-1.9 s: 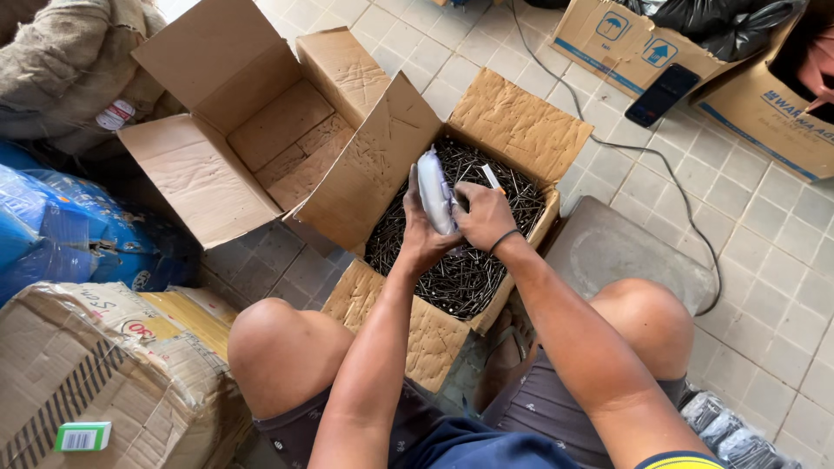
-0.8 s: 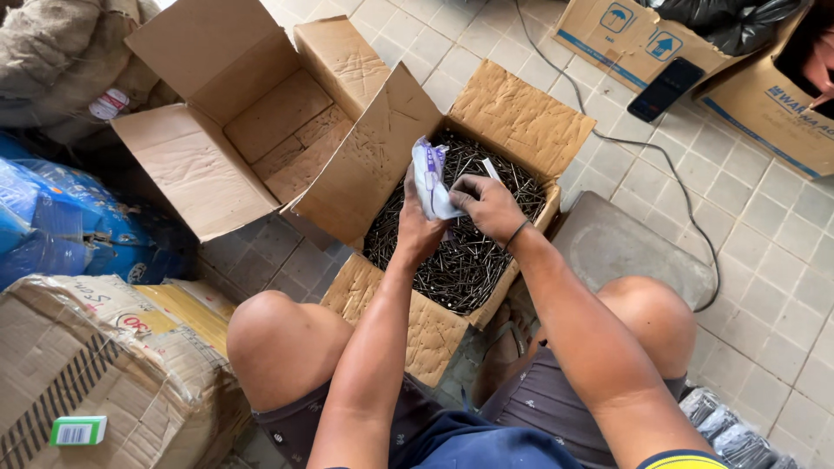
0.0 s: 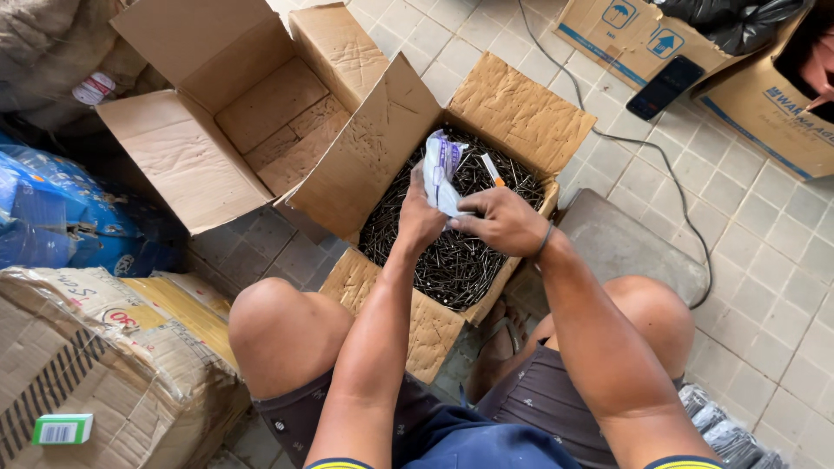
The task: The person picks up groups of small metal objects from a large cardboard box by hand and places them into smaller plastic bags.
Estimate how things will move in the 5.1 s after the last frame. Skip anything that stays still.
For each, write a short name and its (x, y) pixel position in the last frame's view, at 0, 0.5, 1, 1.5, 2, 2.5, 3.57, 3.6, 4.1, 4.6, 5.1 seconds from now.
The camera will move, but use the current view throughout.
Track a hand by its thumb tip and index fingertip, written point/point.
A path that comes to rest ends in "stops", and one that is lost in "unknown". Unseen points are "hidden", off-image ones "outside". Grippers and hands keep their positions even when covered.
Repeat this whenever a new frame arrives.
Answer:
pack of clear plastic bags: (439, 172) (429, 190) (445, 145) (446, 159) (448, 173) stops
single clear plastic bag: (447, 199) (482, 153) (479, 173) (478, 175) (445, 255) (438, 220) (442, 232) (443, 234) (443, 241) (457, 232) (446, 246)
left hand: (458, 203)/(425, 158) (452, 198)/(429, 193) (453, 172)/(416, 145) (369, 221)/(358, 223) (463, 239)/(451, 235) (423, 233)/(407, 233) (450, 228)/(442, 237) (456, 230)/(444, 241) (436, 250)/(437, 248) (472, 260)/(454, 244) (448, 263)/(436, 249)
right hand: (447, 218)/(457, 240) (532, 172)/(541, 170) (538, 150)/(557, 140) (532, 155)/(552, 186) (439, 205)/(440, 235) (462, 233)/(455, 236) (429, 249)/(435, 215) (429, 249)/(436, 213) (441, 243)/(443, 238) (459, 219)/(458, 202) (457, 241)/(452, 240)

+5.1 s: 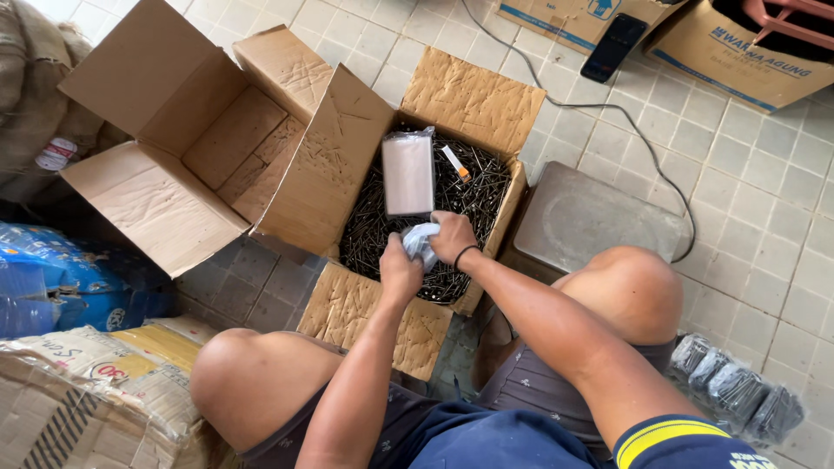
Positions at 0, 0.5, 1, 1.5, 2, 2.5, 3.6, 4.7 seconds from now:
left hand: (425, 259)/(412, 247) (418, 253)/(401, 243) (436, 253)/(443, 250) (398, 266)/(387, 249) (407, 255)/(389, 246) (435, 236)/(404, 231) (425, 252)/(411, 250) (406, 249)/(400, 250)
right hand: (429, 235)/(425, 235) (421, 269)/(421, 247) (442, 241)/(436, 229) (416, 261)/(407, 255) (423, 246)/(416, 222) (437, 219)/(432, 203) (443, 233)/(443, 225) (419, 199)/(434, 193)

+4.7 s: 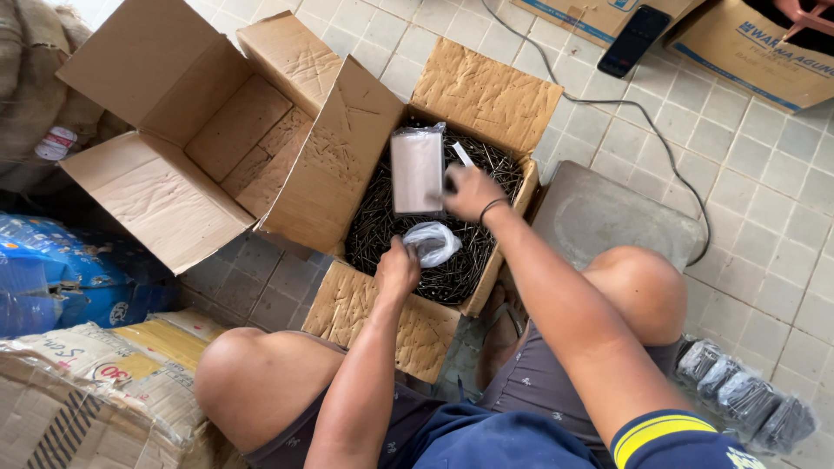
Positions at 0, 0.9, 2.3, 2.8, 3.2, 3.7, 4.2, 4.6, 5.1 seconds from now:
single clear plastic bag: (431, 244) (422, 240) (409, 273) stops
lighter with orange tip: (464, 156) (475, 130) (464, 150) stops
handful of metal nails: hidden hidden hidden hidden (467, 194) (441, 209) (400, 221) (396, 229) (392, 232)
left hand: (413, 251)/(406, 251) (413, 253)/(407, 254) (416, 254)/(388, 242) (411, 245)/(397, 243) (409, 232)/(406, 235) (411, 209)/(420, 210) (369, 203)/(395, 196) (373, 209)/(387, 203) (354, 201)/(378, 190)
right hand: (428, 201)/(443, 193) (485, 148)/(489, 143) (466, 192)/(460, 178) (470, 197)/(462, 193) (475, 193)/(469, 198) (457, 212)/(458, 202) (411, 223)/(419, 218) (410, 229)/(412, 225) (397, 243)/(401, 240)

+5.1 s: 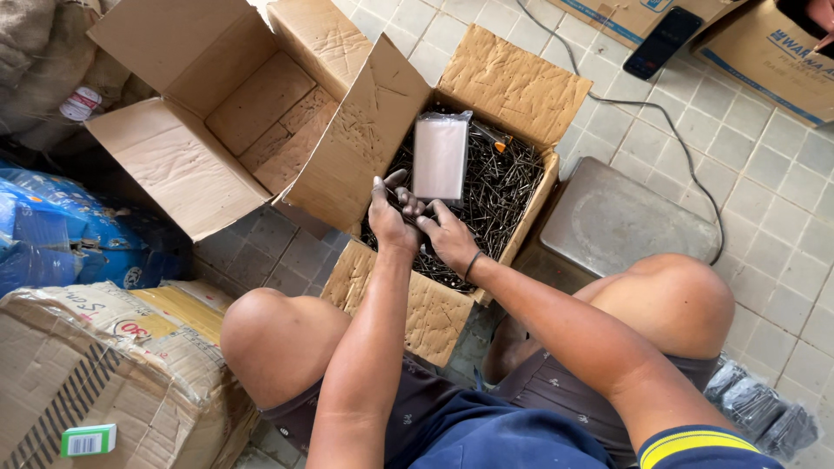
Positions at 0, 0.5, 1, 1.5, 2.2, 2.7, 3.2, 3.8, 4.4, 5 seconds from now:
handful of metal nails: (413, 214) (422, 215) (434, 218) (436, 222) (432, 215) (436, 228) hidden hidden hidden (454, 243)
left hand: (378, 180)/(402, 171) (413, 201)/(414, 171) (433, 172)/(447, 179) (437, 187)/(442, 192) (433, 241)/(422, 233) (430, 231)/(428, 228) (442, 234)/(434, 229) (436, 237)/(428, 232) (444, 239)/(432, 232) (443, 236)/(425, 228)
right hand: (418, 224)/(421, 223) (414, 234)/(417, 230) (419, 241)/(419, 238) (422, 245)/(420, 251) (415, 221)/(410, 218) (440, 232)/(433, 230) (458, 232)/(459, 240) (449, 239)/(449, 245) (441, 242)/(445, 236) (495, 189)/(526, 147)

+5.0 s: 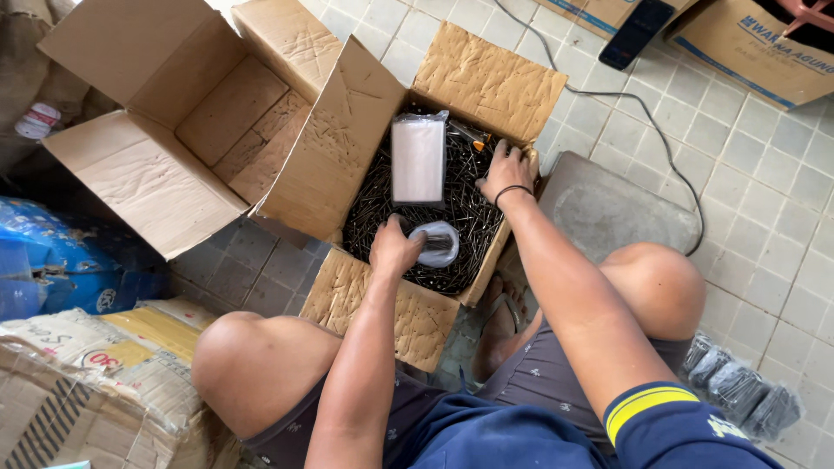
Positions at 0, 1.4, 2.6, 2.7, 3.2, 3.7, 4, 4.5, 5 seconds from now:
handful of metal nails: hidden hidden (458, 181) (463, 182) (428, 190) (383, 194) (387, 198) stops
left hand: (425, 238)/(406, 231) (419, 231)/(405, 227) (416, 187)/(431, 196) (419, 188)/(435, 196) (393, 177)/(418, 171) (353, 176)/(376, 162) (357, 172)/(369, 164) (369, 172)/(376, 157) (376, 169)/(398, 173)
right hand: (475, 188)/(504, 144) (494, 164)/(499, 144) (463, 182)/(467, 175) (465, 180)/(471, 175) (440, 190)/(445, 183) (393, 179)/(394, 180) (402, 172)/(394, 176) (388, 192)/(378, 202) (378, 227)/(374, 213)

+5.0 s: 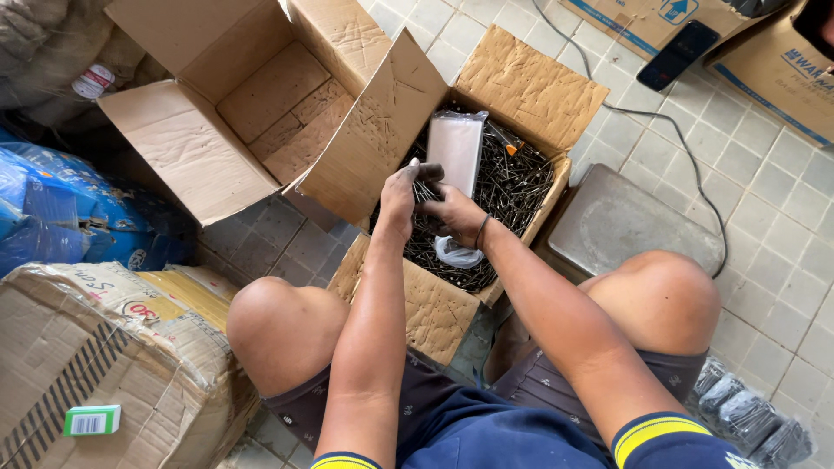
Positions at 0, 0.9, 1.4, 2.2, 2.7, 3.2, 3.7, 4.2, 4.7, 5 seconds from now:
single clear plastic bag: (457, 251) (457, 251) (457, 251) (457, 251) (457, 251) (457, 251) (461, 248) (455, 236) (452, 235) (449, 238)
handful of metal nails: (427, 191) (436, 181) (436, 171) (435, 194) (446, 193) (443, 199) (464, 228) hidden hidden hidden
left hand: (419, 157)/(439, 164) (404, 151)/(420, 162) (408, 163)/(421, 165) (430, 160)/(437, 155) (388, 175)/(421, 178) (402, 175)/(428, 189) (450, 255)/(434, 251) (447, 232)/(443, 234) (446, 237)/(436, 239) (441, 237)/(428, 236)
right hand: (414, 214)/(410, 201) (417, 185)/(419, 192) (417, 167)/(419, 159) (404, 204)/(407, 205) (457, 157)/(441, 178) (436, 190)/(444, 182) (454, 238)/(445, 217) (452, 243)/(437, 226) (454, 239)/(442, 229) (451, 234)/(451, 240)

